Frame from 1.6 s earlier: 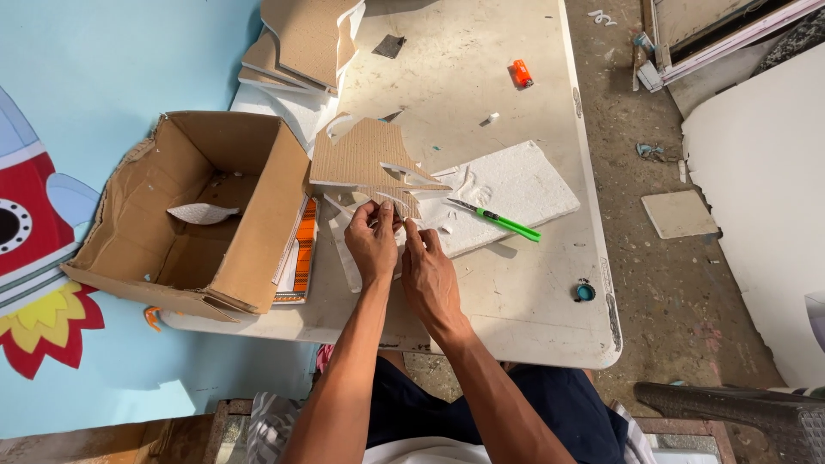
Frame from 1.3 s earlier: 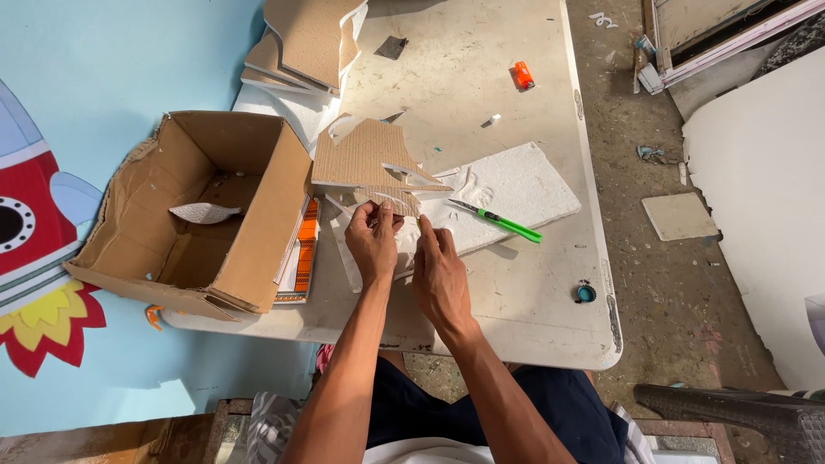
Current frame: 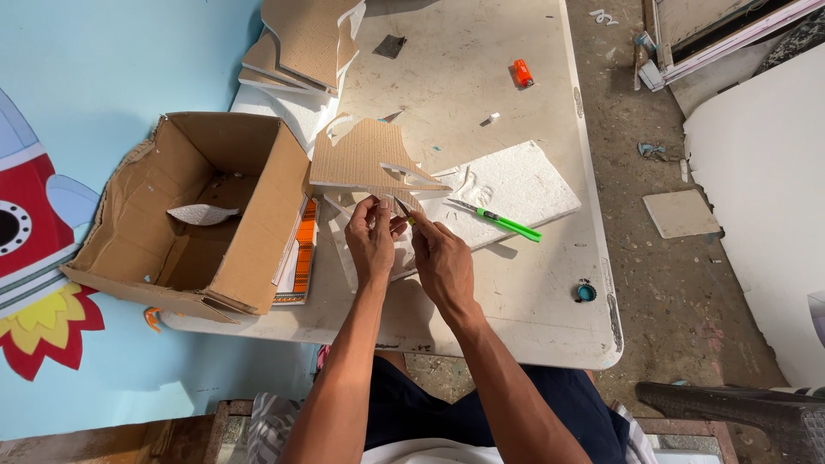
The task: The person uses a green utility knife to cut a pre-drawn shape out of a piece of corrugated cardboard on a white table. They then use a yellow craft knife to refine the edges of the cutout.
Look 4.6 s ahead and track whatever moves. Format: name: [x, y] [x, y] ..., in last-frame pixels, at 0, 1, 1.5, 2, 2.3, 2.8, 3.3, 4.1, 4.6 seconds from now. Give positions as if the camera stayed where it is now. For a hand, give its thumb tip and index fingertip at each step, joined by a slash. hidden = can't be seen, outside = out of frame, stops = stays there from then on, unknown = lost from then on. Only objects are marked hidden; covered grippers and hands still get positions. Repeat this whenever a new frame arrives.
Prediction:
yellow craft knife: [409, 215] [410, 228] [402, 220] [399, 219] [400, 220] [409, 221] [435, 203] [452, 208] [430, 222]
left hand: [385, 201]/[387, 201] [385, 203]/[387, 204] [385, 203]/[384, 202] [385, 204]/[383, 203] [386, 204]/[384, 204] [384, 204]/[382, 201] [402, 211]/[399, 204] [406, 211]/[410, 206] [403, 210]/[402, 202]
right hand: [418, 233]/[410, 212] [416, 243]/[409, 222] [411, 247]/[403, 215] [409, 250]/[401, 218] [409, 252]/[402, 219] [417, 252]/[410, 220] [413, 214]/[428, 202] [445, 212]/[449, 203] [431, 241]/[431, 225]

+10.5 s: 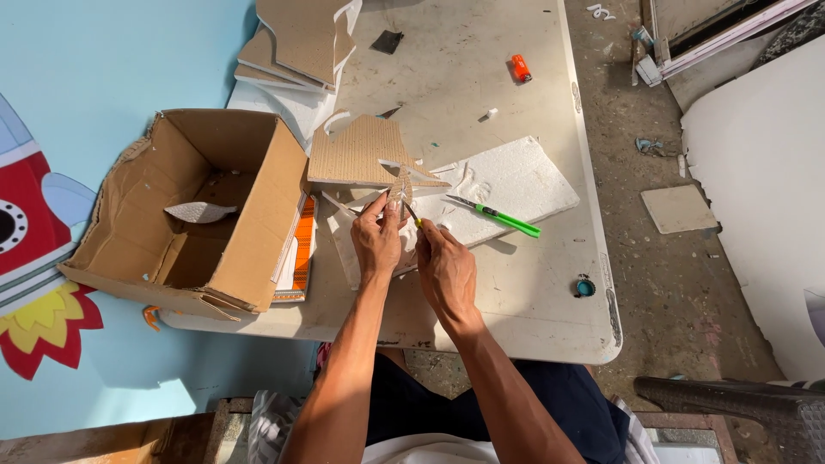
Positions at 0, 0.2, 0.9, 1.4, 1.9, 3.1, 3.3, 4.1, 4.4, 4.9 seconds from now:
right hand: [421, 236]/[418, 222] [423, 244]/[420, 229] [418, 246]/[415, 221] [415, 246]/[412, 223] [415, 246]/[412, 223] [431, 239]/[432, 223] [429, 243]/[428, 227] [429, 244]/[425, 231] [427, 246]/[424, 232] [432, 250]/[430, 237]

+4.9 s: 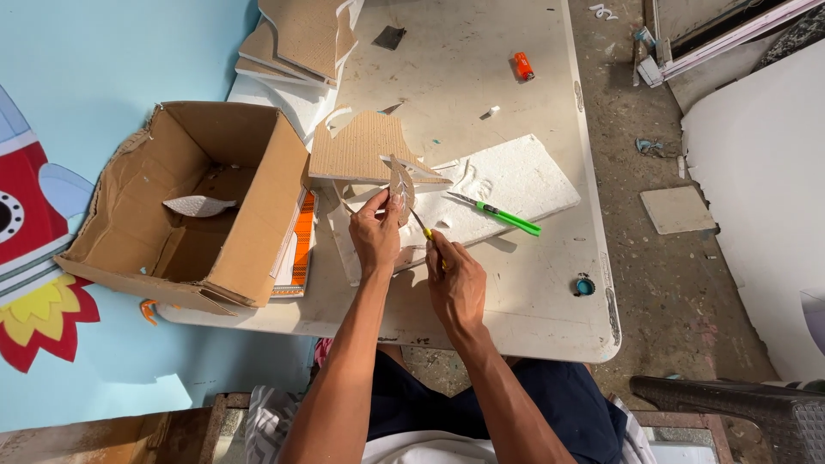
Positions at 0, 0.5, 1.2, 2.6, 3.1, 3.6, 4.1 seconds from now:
leaf-shaped cardboard cutout: [401, 188] [401, 187] [401, 190] [400, 188] [405, 191] [413, 192] [422, 173]
yellow craft knife: [428, 233] [419, 227] [419, 230] [418, 227] [458, 208] [466, 168] [474, 186]
right hand: [432, 246]/[431, 232] [423, 248]/[422, 226] [422, 250]/[421, 228] [423, 246]/[421, 226] [437, 215]/[449, 208] [452, 183]/[456, 174] [443, 192]/[452, 197]

